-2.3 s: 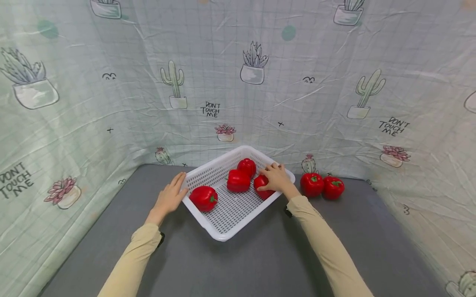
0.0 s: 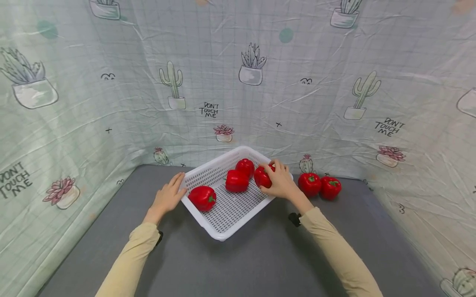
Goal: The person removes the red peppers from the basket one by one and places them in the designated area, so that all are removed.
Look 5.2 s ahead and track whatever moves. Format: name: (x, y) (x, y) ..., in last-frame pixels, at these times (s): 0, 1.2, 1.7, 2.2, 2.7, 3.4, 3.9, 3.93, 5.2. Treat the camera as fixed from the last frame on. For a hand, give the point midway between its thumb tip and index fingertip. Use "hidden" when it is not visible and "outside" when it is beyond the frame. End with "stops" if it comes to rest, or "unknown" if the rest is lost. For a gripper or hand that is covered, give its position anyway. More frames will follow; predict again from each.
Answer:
red bell pepper: (265, 176) (284, 193) (299, 200) (308, 202) (312, 202) (314, 203) stops
right hand: (259, 178) (281, 192) (295, 198) (306, 200) (308, 200) (312, 201) stops

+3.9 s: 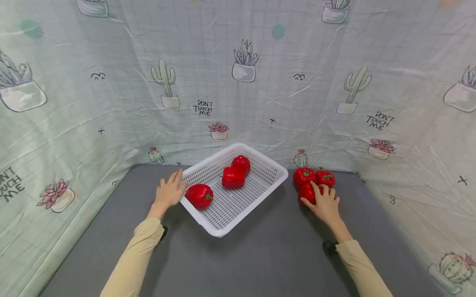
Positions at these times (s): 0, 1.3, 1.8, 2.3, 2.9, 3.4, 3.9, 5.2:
right hand: (307, 192) (307, 192) (306, 193) (305, 192) (296, 188) (277, 184) (262, 168) (224, 149)

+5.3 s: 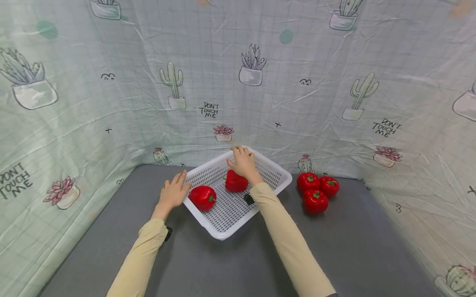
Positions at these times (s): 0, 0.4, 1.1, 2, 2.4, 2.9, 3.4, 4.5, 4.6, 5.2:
red bell pepper: (237, 181) (237, 181) (236, 180) (236, 180) (232, 180) (227, 179) (223, 174) (244, 183) (246, 185) (263, 192)
right hand: (227, 154) (223, 164) (224, 178) (225, 179) (222, 179) (217, 177) (216, 174) (236, 183) (239, 184) (258, 191)

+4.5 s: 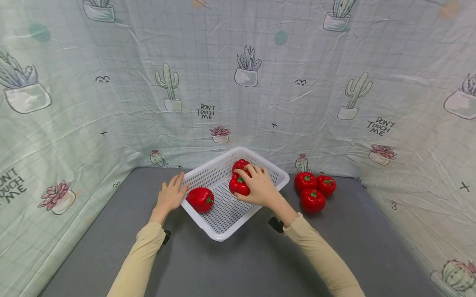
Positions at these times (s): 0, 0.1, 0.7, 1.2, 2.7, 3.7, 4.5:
red bell pepper: (241, 184) (243, 186) (261, 192) (282, 197) (342, 205) (338, 203) (336, 201)
right hand: (234, 183) (236, 184) (256, 191) (278, 196) (343, 201) (338, 198) (334, 193)

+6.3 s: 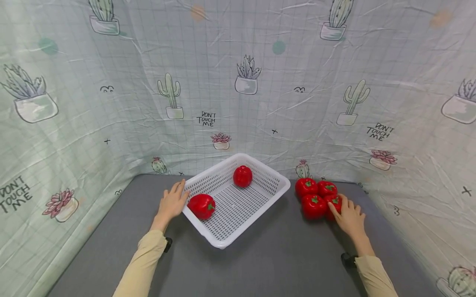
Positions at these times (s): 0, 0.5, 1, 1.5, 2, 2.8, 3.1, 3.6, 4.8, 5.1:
right hand: (334, 199) (337, 198) (330, 178) (305, 164) (267, 160) (239, 148) (236, 150) (237, 161) (237, 176) (238, 178)

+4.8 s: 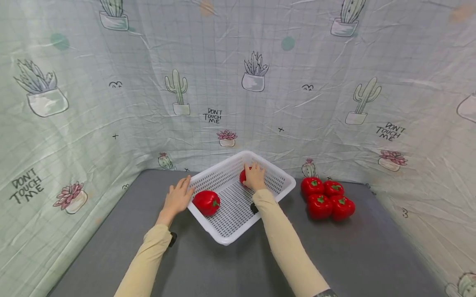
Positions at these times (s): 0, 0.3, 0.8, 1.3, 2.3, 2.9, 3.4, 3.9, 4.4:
red bell pepper: (248, 177) (248, 178) (249, 179) (248, 177) (240, 167) (242, 167) (247, 175) (259, 186) (269, 196)
right hand: (243, 173) (243, 175) (243, 176) (241, 175) (232, 165) (233, 167) (239, 175) (252, 189) (265, 201)

